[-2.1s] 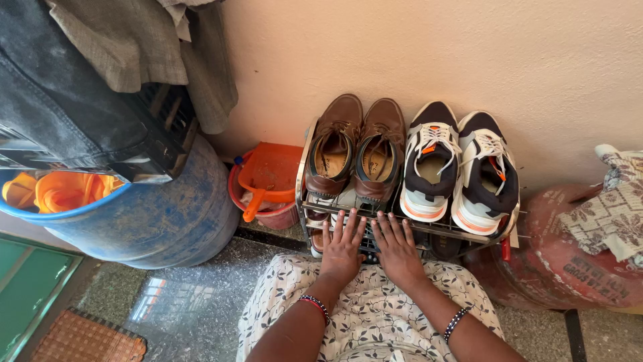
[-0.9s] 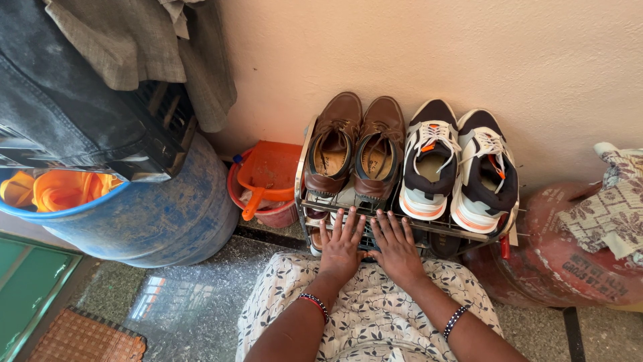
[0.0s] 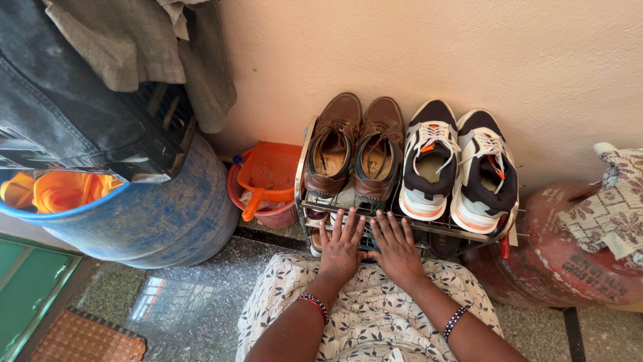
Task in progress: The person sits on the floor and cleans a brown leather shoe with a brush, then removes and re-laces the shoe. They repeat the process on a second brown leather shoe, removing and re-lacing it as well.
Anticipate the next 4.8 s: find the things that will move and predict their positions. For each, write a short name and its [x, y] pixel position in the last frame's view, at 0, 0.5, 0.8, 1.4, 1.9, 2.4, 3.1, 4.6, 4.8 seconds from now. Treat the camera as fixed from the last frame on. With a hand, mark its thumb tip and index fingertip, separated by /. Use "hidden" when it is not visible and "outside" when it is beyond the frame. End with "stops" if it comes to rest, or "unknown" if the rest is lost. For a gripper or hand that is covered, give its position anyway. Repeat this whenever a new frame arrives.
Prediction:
brown leather shoe: [333, 144] [333, 144] [333, 144] [334, 142] [331, 138] [294, 166] [359, 267] [401, 295] [406, 295]
red-handled paintbrush: [504, 243] [504, 243] [504, 243] [504, 243] hidden hidden [553, 163] [329, 207] [360, 219]
left hand: [369, 254]/[364, 216] [368, 255]/[364, 215] [363, 244]/[359, 215] [320, 170]/[310, 183] [314, 166]/[321, 167] [289, 222]/[302, 214] [304, 304]/[305, 278] [352, 290]/[343, 264] [351, 290]/[344, 264]

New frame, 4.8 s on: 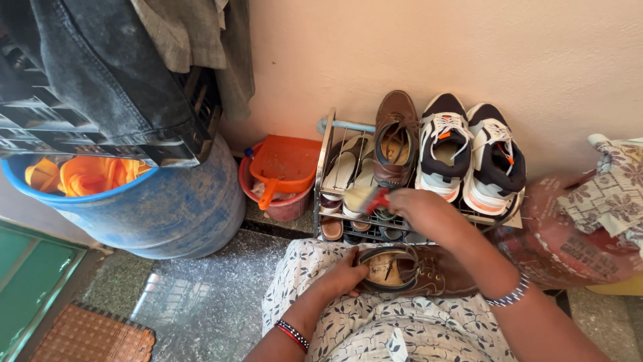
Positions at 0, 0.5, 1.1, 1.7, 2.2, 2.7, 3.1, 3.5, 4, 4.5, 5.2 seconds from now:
brown leather shoe: [417, 271] [420, 270] [409, 269] [416, 268] [415, 267] [397, 250] [398, 256] [392, 257] [397, 255] [414, 254] [413, 253]
red-handled paintbrush: [378, 199] [489, 215] [359, 201] [430, 219] [447, 213] [471, 233] [467, 238] [452, 254] [440, 254] [485, 241] [488, 250]
left hand: [366, 268]/[356, 246] [366, 267]/[356, 247] [363, 266]/[355, 247] [362, 266]/[353, 246] [360, 265]/[354, 240] [346, 255]/[346, 226] [343, 260]/[349, 227] [345, 262]/[350, 227] [351, 264]/[352, 224] [361, 260]/[347, 208] [358, 260]/[351, 210]
right hand: [399, 214]/[391, 208] [489, 219]/[498, 222] [379, 208]/[377, 201] [466, 240]/[457, 221] [479, 227]/[477, 215] [529, 215]/[525, 213] [470, 237]/[470, 229] [454, 256]/[454, 244] [442, 268]/[438, 252] [481, 265]/[472, 250] [503, 273]/[487, 260]

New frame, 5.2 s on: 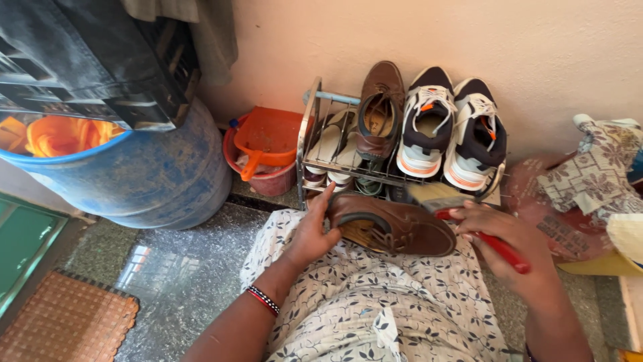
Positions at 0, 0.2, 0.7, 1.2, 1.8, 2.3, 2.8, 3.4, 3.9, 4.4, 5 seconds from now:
brown leather shoe: [390, 225] [376, 226] [387, 232] [383, 239] [374, 230] [371, 223] [377, 217] [354, 196] [356, 187] [355, 197] [336, 173]
red-handled paintbrush: [460, 219] [440, 235] [461, 230] [464, 241] [486, 224] [462, 214] [474, 211] [416, 234] [403, 267] [420, 226] [391, 268]
left hand: [336, 230]/[331, 181] [332, 229]/[334, 185] [336, 231]/[333, 202] [352, 249]/[346, 222] [337, 226]/[335, 213] [336, 221]/[334, 205] [334, 221]/[333, 204] [322, 215]/[329, 216] [334, 222]/[338, 226] [336, 220]/[332, 224] [325, 218]/[329, 217]
right hand: [474, 244]/[459, 230] [463, 259]/[453, 249] [478, 253]/[467, 242] [470, 252]/[464, 236] [488, 223]/[490, 212] [474, 207]/[475, 198] [475, 214]/[478, 205] [406, 255]/[409, 253] [412, 282]/[407, 279] [408, 255]/[412, 253] [399, 287]/[401, 287]

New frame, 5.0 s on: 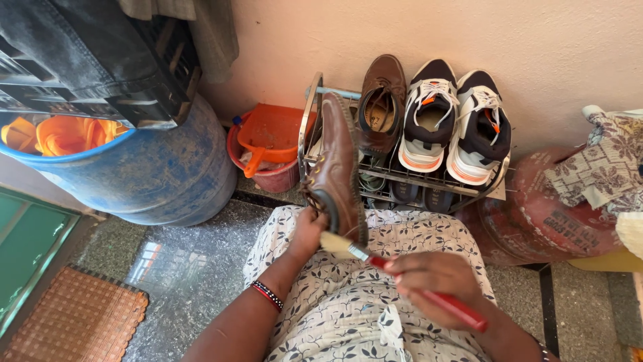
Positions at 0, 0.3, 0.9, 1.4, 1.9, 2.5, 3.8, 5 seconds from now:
brown leather shoe: [337, 171] [335, 176] [333, 187] [340, 196] [352, 206] stops
red-handled paintbrush: [387, 266] [418, 247] [410, 239] [442, 213] [447, 208] stops
left hand: [325, 216]/[329, 215] [328, 210]/[333, 211] [329, 220]/[329, 219] [335, 226]/[323, 222] [346, 241]/[330, 229] [351, 234]/[329, 225] [328, 206]/[328, 203] [330, 201]/[337, 213]
right hand: [397, 285]/[398, 285] [409, 264]/[415, 265] [418, 247]/[417, 249] [444, 236]/[433, 230] [449, 230]/[437, 222] [415, 229]/[407, 217] [378, 233]/[374, 210] [383, 237]/[371, 204]

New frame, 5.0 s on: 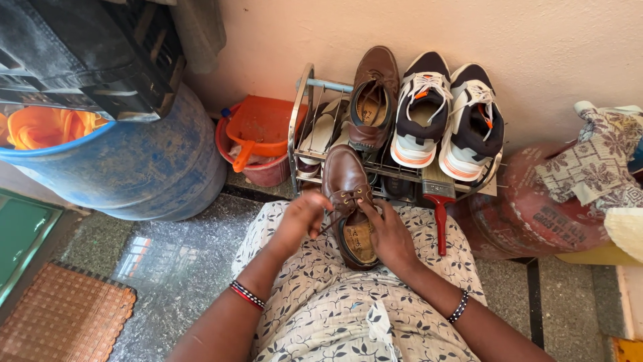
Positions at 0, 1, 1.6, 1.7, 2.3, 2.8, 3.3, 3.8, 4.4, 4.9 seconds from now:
left hand: [323, 197]/[331, 209] [359, 259]/[362, 264] [346, 214]/[346, 209] [349, 214]/[355, 205] [349, 211]/[346, 207] [346, 209]/[351, 208] [355, 216]/[362, 217] [363, 223]/[364, 218] [353, 219]/[355, 209] [354, 218]/[352, 213]
right hand: [377, 233]/[364, 199] [378, 234]/[367, 202] [377, 230]/[363, 199] [377, 230]/[363, 199] [379, 234]/[363, 204] [372, 231]/[366, 202] [369, 222]/[368, 210] [371, 221]/[368, 209] [370, 223]/[367, 210] [366, 223]/[368, 215]

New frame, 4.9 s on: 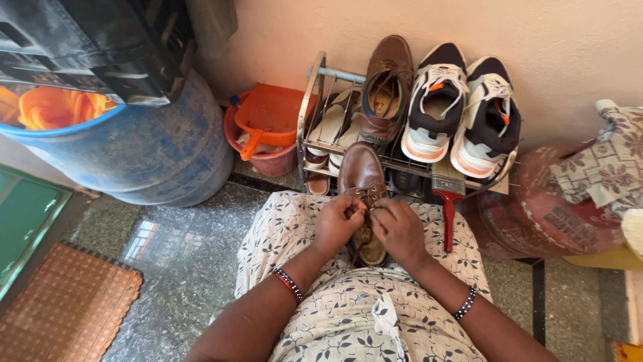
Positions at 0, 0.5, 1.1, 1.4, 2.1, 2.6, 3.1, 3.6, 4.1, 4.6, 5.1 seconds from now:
left hand: [361, 214]/[360, 209] [363, 214]/[365, 205] [363, 212]/[362, 209] [359, 214]/[356, 206] [328, 193]/[322, 192] [319, 182]/[308, 162] [364, 212]/[363, 205] [364, 200]/[362, 196] [371, 205]/[374, 181] [341, 188]/[339, 167] [355, 213]/[354, 199]
right hand: [374, 220]/[376, 212] [376, 220]/[376, 211] [370, 217]/[376, 206] [374, 215]/[376, 209] [402, 201]/[400, 200] [407, 217]/[399, 218] [374, 215]/[375, 201] [391, 205]/[392, 200] [404, 203]/[400, 194] [444, 189]/[428, 190] [380, 223]/[381, 203]

